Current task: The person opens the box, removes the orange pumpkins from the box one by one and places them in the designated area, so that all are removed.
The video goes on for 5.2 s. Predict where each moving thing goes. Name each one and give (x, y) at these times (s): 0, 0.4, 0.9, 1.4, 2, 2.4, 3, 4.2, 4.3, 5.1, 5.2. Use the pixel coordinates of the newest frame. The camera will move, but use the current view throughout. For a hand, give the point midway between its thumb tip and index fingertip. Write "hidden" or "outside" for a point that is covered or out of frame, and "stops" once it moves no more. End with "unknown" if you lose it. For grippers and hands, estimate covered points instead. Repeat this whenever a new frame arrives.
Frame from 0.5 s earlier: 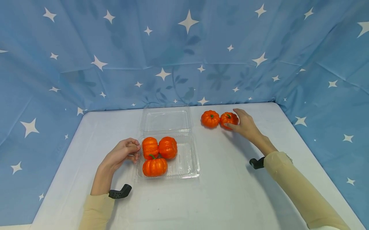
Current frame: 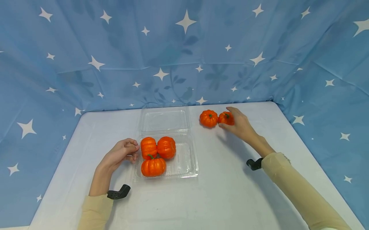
right hand: (226, 117) (221, 117) (209, 123) (197, 130) (181, 135) (172, 139) (166, 146) (169, 148) (171, 148) (177, 145) (177, 145)

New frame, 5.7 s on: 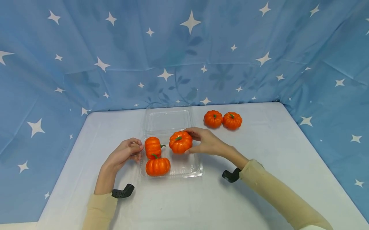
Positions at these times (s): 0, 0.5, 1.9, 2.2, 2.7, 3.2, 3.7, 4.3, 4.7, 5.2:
small orange pumpkin: (180, 142) (190, 135) (217, 135) stops
right hand: (187, 142) (198, 136) (224, 136) (224, 136) (224, 134) (227, 132) (225, 130) (211, 133) (201, 136) (191, 142)

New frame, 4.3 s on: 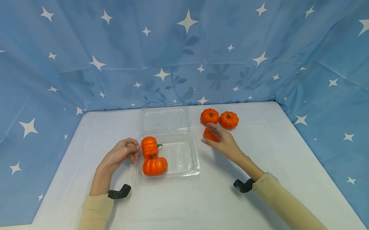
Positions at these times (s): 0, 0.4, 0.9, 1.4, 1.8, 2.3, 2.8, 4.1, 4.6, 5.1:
right hand: (208, 133) (199, 136) (189, 142) (177, 150) (168, 158) (160, 165) (158, 166) (161, 166) (163, 165) (166, 164)

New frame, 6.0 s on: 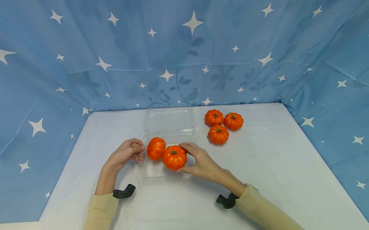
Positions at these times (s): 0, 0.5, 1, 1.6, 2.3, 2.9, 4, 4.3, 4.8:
small orange pumpkin: (175, 158) (182, 154) (194, 149) (213, 142) (228, 140) (238, 136) stops
right hand: (181, 159) (189, 155) (201, 151) (219, 145) (235, 143) (245, 140) stops

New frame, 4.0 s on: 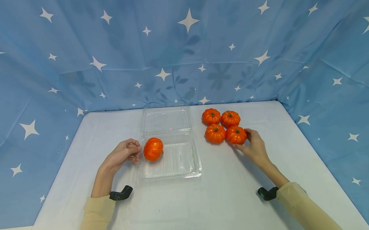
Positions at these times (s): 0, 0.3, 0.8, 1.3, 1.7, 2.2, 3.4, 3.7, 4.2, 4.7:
right hand: (243, 138) (243, 137) (243, 137) (241, 135) (235, 134) (224, 135) (195, 140) (188, 140) (180, 142) (170, 146)

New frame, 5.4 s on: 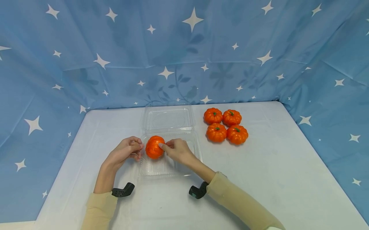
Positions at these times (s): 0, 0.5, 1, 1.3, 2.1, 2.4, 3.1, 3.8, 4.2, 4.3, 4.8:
small orange pumpkin: (155, 147) (155, 148) (154, 149) (154, 151) (154, 152) (154, 153) (156, 153) (163, 151) (167, 150) (169, 150) (177, 149)
right hand: (165, 146) (162, 146) (162, 149) (162, 150) (159, 151) (158, 153) (159, 152) (167, 151) (172, 150) (173, 150) (182, 149)

